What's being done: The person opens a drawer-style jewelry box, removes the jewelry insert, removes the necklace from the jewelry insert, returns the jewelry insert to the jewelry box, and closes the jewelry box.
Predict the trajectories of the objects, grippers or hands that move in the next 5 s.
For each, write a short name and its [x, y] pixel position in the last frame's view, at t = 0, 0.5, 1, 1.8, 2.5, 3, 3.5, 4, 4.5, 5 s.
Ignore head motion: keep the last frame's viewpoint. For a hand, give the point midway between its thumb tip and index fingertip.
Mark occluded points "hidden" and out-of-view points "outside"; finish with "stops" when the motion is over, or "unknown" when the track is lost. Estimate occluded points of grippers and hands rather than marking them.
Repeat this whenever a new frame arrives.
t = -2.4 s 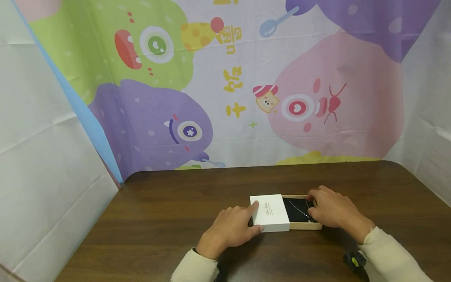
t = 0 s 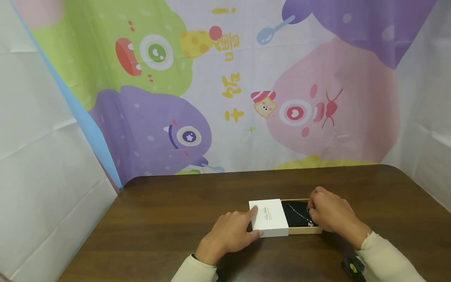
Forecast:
black foam jewelry insert: [298, 214] [299, 211] [299, 210] [298, 205] [297, 201] [296, 199] [296, 195] stops
thin silver necklace: [301, 215] [302, 213] [303, 211] [301, 210] [299, 206] [298, 203] stops
right hand: [304, 206] [304, 203] [302, 198] [303, 194] [302, 190] [301, 188] stops

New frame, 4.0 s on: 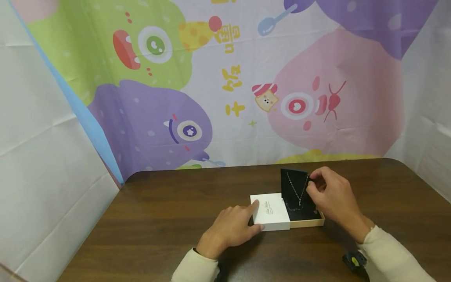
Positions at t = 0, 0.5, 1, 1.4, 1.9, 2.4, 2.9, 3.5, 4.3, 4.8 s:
black foam jewelry insert: [297, 189] [296, 189] [295, 189] [294, 188] [293, 183] [291, 180] [289, 179] [288, 177] [286, 179] [283, 181]
thin silver necklace: [298, 194] [298, 194] [298, 194] [297, 195] [296, 190] [294, 188] [291, 186] [290, 185] [289, 187] [286, 190]
right hand: [305, 179] [305, 180] [305, 180] [305, 180] [305, 177] [304, 176] [301, 175] [300, 173] [299, 174] [296, 177]

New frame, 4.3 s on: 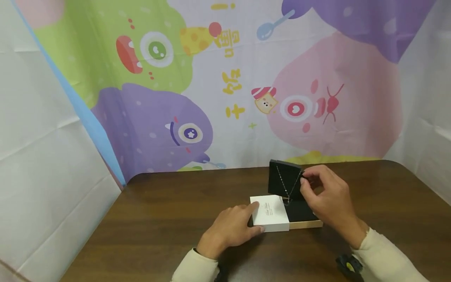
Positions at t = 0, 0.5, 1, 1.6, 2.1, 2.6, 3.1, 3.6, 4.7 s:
black foam jewelry insert: [285, 180] [282, 182] [279, 184] [279, 185] [279, 185] [278, 185] [278, 186] [277, 187] [275, 189]
thin silver necklace: [288, 188] [285, 191] [281, 192] [281, 193] [282, 194] [281, 194] [281, 195] [282, 197] [279, 198]
left hand: [257, 212] [256, 210] [251, 207] [260, 206] [268, 207] [271, 204] [277, 206] stops
right hand: [298, 176] [295, 178] [291, 180] [291, 180] [291, 181] [291, 181] [292, 181] [292, 181] [289, 184]

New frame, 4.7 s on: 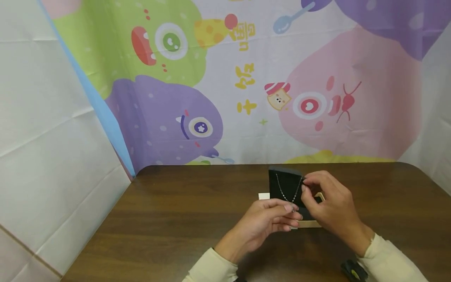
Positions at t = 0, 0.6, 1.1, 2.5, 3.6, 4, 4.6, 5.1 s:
black foam jewelry insert: [286, 186] [284, 187] [284, 188] [285, 190] [287, 200] [285, 202] stops
left hand: [290, 205] [288, 205] [285, 202] [285, 198] [279, 189] [278, 188] [275, 188] [272, 186]
right hand: [301, 182] [299, 183] [298, 183] [297, 180] [288, 190] [286, 192] stops

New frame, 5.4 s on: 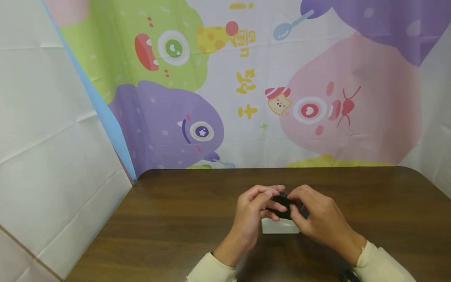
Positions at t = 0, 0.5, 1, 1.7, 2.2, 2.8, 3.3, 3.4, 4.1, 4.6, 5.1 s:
thin silver necklace: hidden hidden hidden [263, 192] [259, 188] [255, 185] [252, 184] [253, 184] [250, 187] [247, 195] hidden
left hand: [271, 190] [268, 188] [263, 186] [257, 182] [253, 180] [250, 177] [247, 176] [246, 175] [242, 172] [234, 168] [231, 166]

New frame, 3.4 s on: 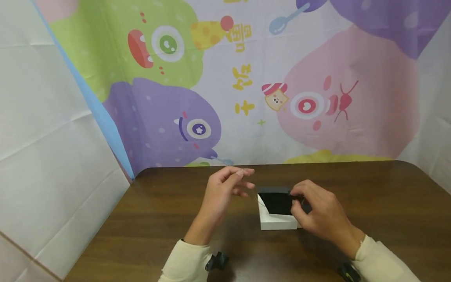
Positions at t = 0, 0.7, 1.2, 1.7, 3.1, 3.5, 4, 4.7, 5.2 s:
thin silver necklace: [250, 181] [248, 184] [245, 192] hidden [226, 198] [227, 197] [228, 198] [227, 202] [227, 208]
left hand: [243, 172] [239, 169] [231, 165] [228, 163] [222, 163] [221, 164] [218, 167] [214, 170] [214, 175]

